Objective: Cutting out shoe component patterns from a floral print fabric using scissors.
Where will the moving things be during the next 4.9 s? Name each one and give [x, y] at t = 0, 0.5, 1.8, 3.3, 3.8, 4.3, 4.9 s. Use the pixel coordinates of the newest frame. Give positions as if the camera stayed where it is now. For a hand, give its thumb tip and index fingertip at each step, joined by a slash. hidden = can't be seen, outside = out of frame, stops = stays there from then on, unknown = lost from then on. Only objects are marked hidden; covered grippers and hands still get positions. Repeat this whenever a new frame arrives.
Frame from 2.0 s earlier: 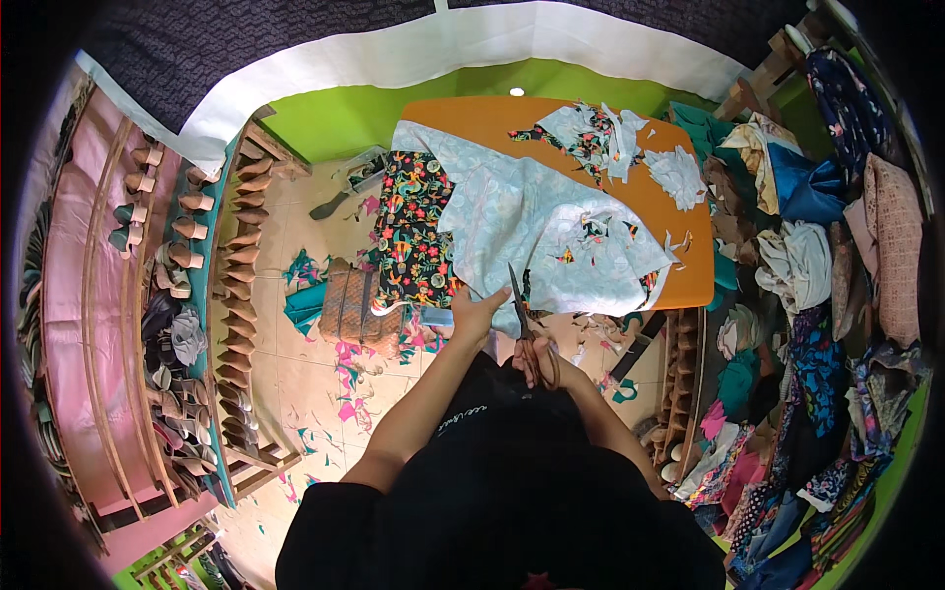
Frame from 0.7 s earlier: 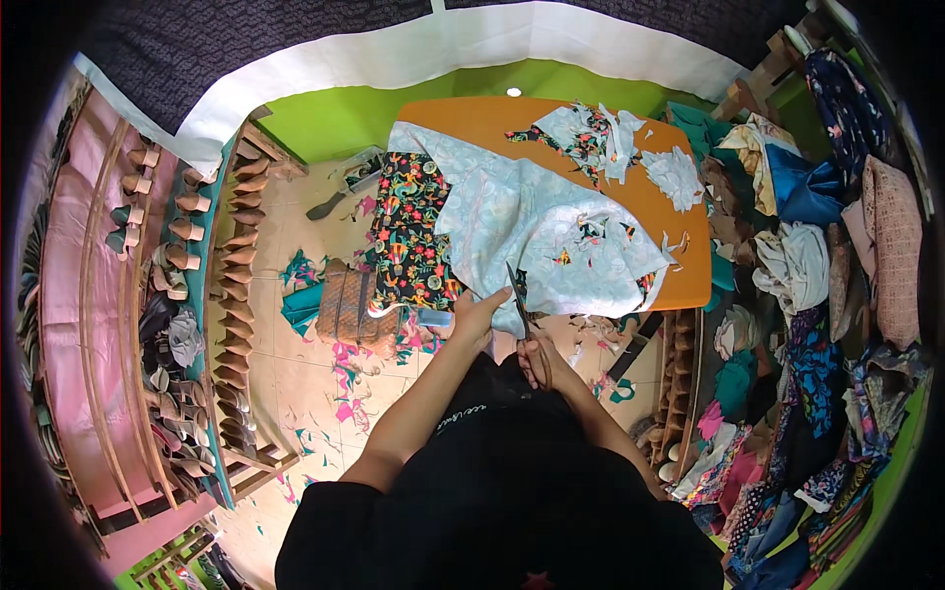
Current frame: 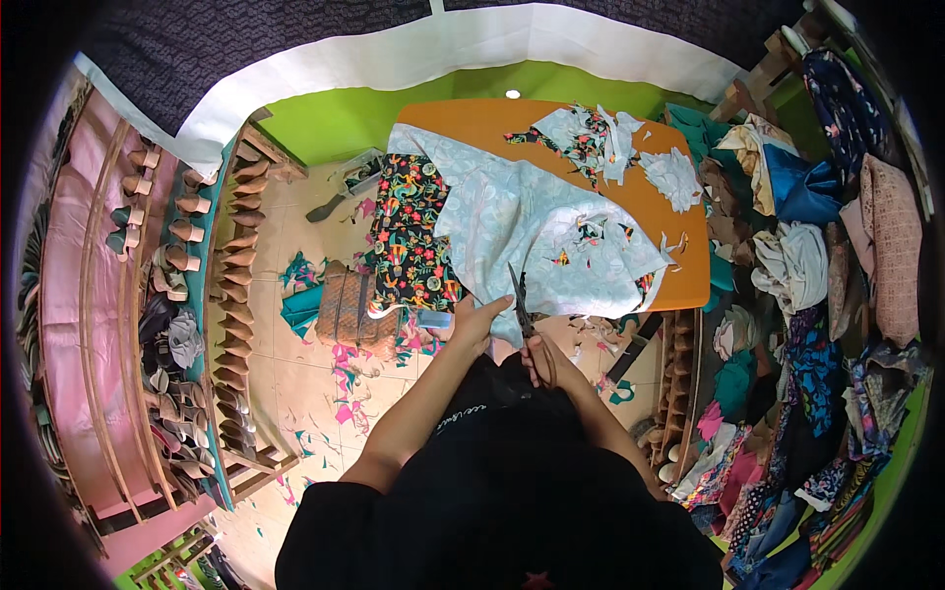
left hand: [509, 298]/[501, 287] [510, 299]/[502, 288] [489, 280]/[492, 274] [506, 296]/[498, 287] [507, 291]/[506, 286] [510, 284]/[501, 276] [504, 282]/[498, 275]
right hand: [536, 335]/[523, 353] [534, 329]/[517, 337] [552, 333]/[513, 353] [538, 331]/[511, 327] [527, 332]/[514, 331] [535, 322]/[518, 347] [546, 328]/[512, 337]

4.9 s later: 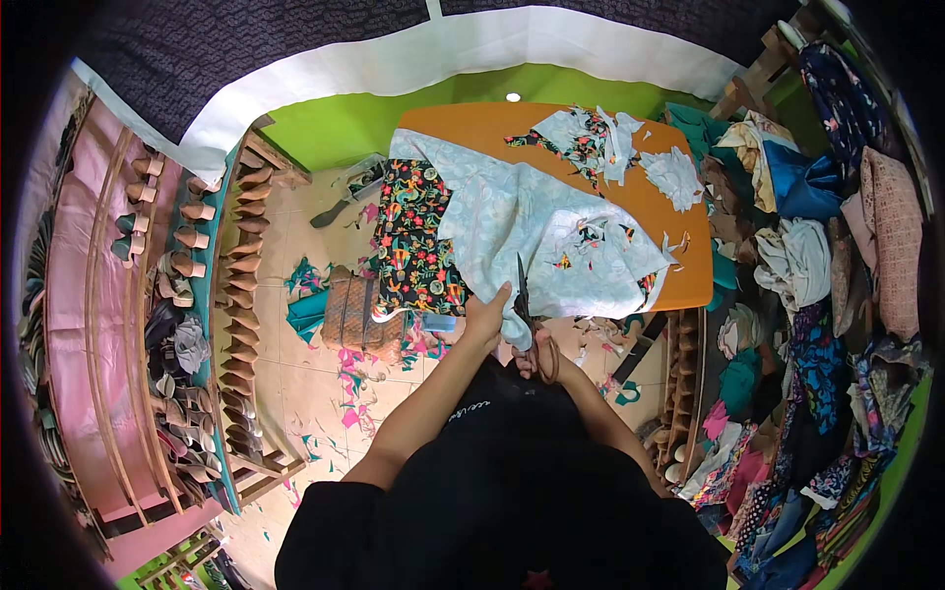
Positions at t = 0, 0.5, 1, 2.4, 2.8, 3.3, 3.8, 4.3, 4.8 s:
large tailor's scissors: [529, 320] [529, 319] [528, 319] [529, 321] [529, 317] [530, 316] [530, 316] [528, 313] [525, 295]
left hand: [508, 284]/[502, 278] [510, 288]/[501, 281] [510, 289]/[501, 281] [509, 287]/[501, 280] [514, 291]/[505, 284] [509, 301]/[502, 294] [503, 304]/[497, 295] [485, 287]/[483, 285] [490, 280]/[475, 274]
right hand: [549, 330]/[516, 339] [536, 331]/[515, 335] [535, 327]/[524, 346] [531, 324]/[526, 343] [533, 323]/[519, 333] [535, 320]/[529, 342] [535, 322]/[533, 345] [538, 323]/[547, 347] [542, 306]/[545, 325]

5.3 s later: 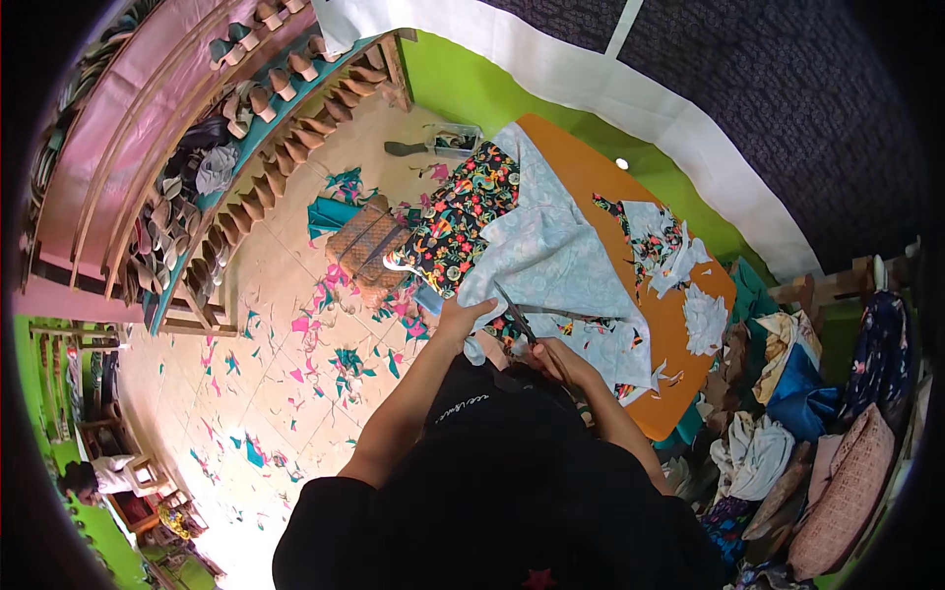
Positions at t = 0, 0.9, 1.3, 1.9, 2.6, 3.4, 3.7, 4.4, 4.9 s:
left hand: [494, 303]/[486, 292] [494, 317]/[487, 303] [497, 322]/[488, 303] [497, 324]/[483, 300] [483, 292]/[479, 275] [478, 302]/[461, 274] [477, 303]/[461, 276] [481, 313]/[461, 280] [478, 315]/[461, 281]
right hand: [535, 345]/[541, 363] [528, 351]/[539, 362] [521, 349]/[529, 361] [519, 346]/[528, 358] [541, 352]/[535, 366] [530, 345]/[519, 361] [529, 350]/[521, 360] [530, 352]/[508, 363] [527, 355]/[509, 363]

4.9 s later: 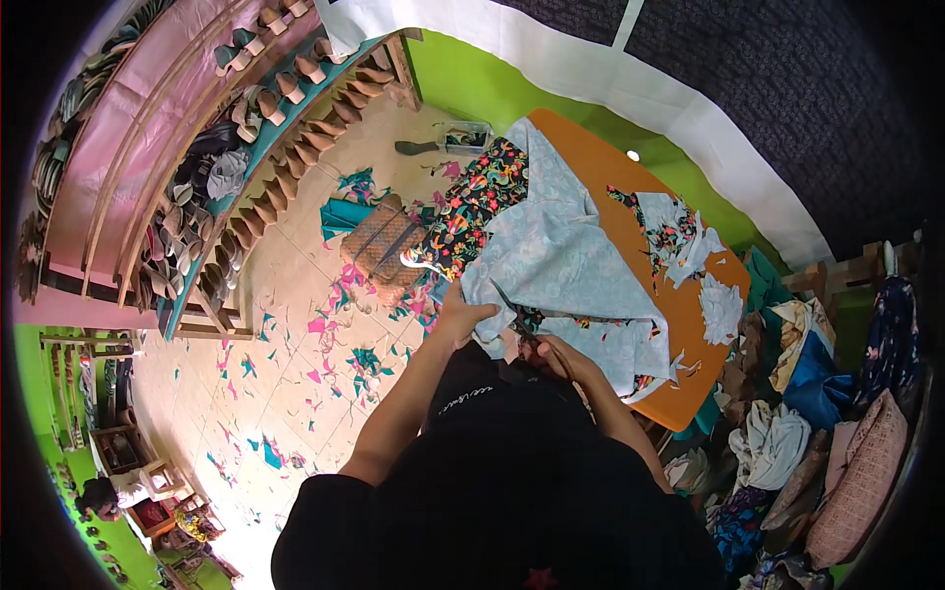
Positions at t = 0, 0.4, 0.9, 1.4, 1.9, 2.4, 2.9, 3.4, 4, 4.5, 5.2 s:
left hand: [497, 309]/[479, 276] [499, 311]/[482, 279] [504, 316]/[482, 282] [494, 278]/[493, 271] [477, 287]/[480, 280] [498, 311]/[482, 283] [502, 313]/[480, 284] [499, 320]/[472, 285] [476, 329]/[463, 306] [429, 284]/[449, 275] [484, 314]/[474, 300]
right hand: [548, 348]/[529, 357] [534, 349]/[532, 355] [526, 344]/[533, 354] [549, 358]/[551, 371] [543, 366]/[540, 375] [544, 348]/[524, 365] [536, 352]/[525, 361] [534, 353]/[536, 368] [543, 346]/[532, 367] [545, 339]/[529, 359] [561, 355]/[548, 377]

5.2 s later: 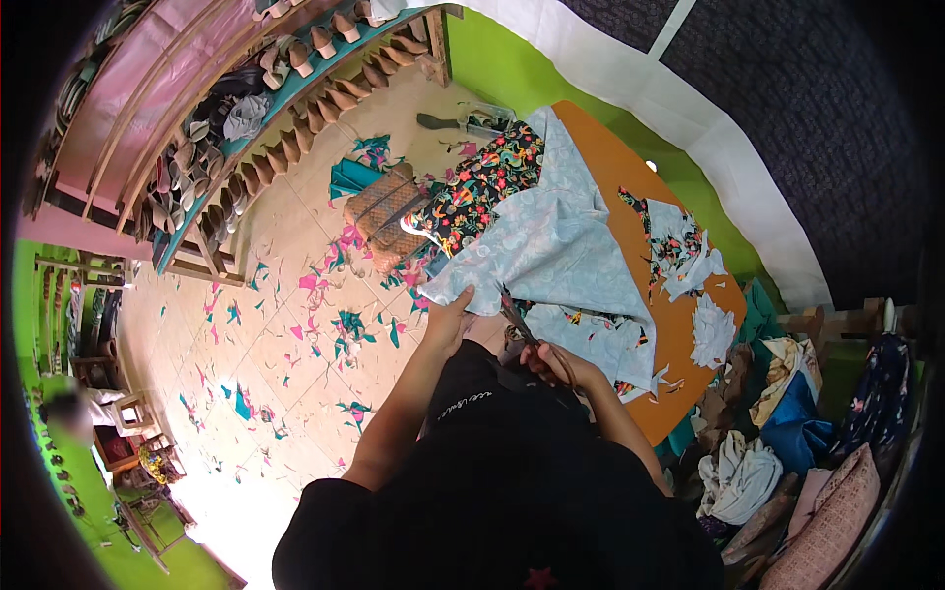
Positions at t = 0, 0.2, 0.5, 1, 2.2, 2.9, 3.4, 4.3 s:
left hand: [474, 290]/[467, 275] [480, 302]/[471, 284] [477, 306]/[467, 289] [486, 309]/[469, 285] [489, 308]/[473, 289] [487, 308]/[473, 290] [483, 307]/[473, 289] [483, 284]/[476, 276]
right hand: [545, 343]/[528, 365] [543, 346]/[526, 365] [535, 337]/[520, 359] [535, 339]/[516, 355] [535, 339]/[527, 359] [541, 337]/[531, 362] [546, 335]/[527, 354] [529, 325]/[513, 337]

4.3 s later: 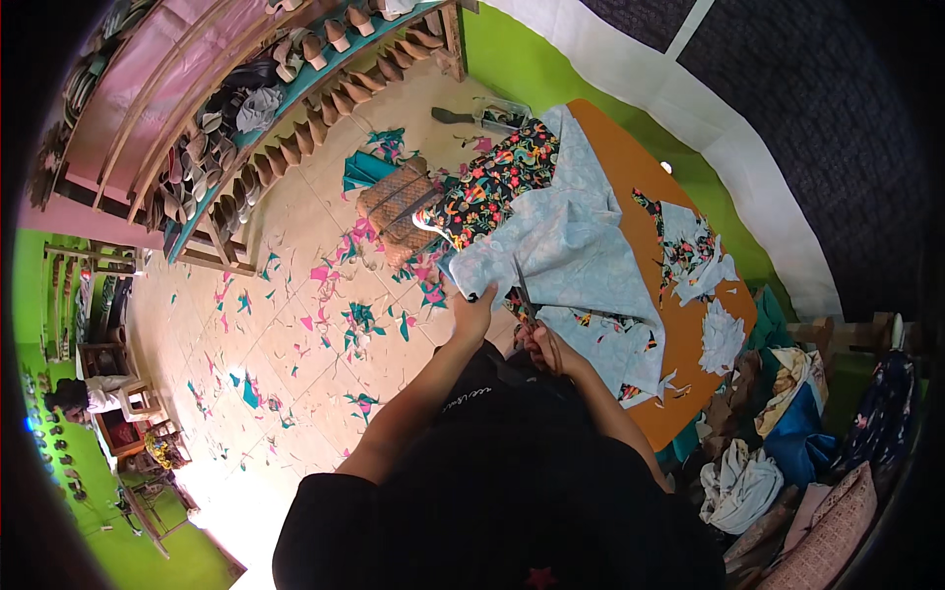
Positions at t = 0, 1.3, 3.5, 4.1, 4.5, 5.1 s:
large tailor's scissors: [530, 311] [515, 301] [593, 306] [547, 312] [544, 303] [542, 304]
floral fabric with pale blue reverse: [555, 246] [553, 241] [591, 249] [583, 250] stops
left hand: [491, 283]/[484, 275] [502, 288]/[501, 282] [623, 203]/[627, 209] [543, 273]/[552, 245] [540, 271]/[543, 240] [540, 273]/[542, 245]
right hand: [536, 326]/[521, 337] [528, 321]/[498, 331] [610, 330]/[561, 318] [551, 329]/[527, 334] [551, 328]/[522, 326] [542, 333]/[523, 326]

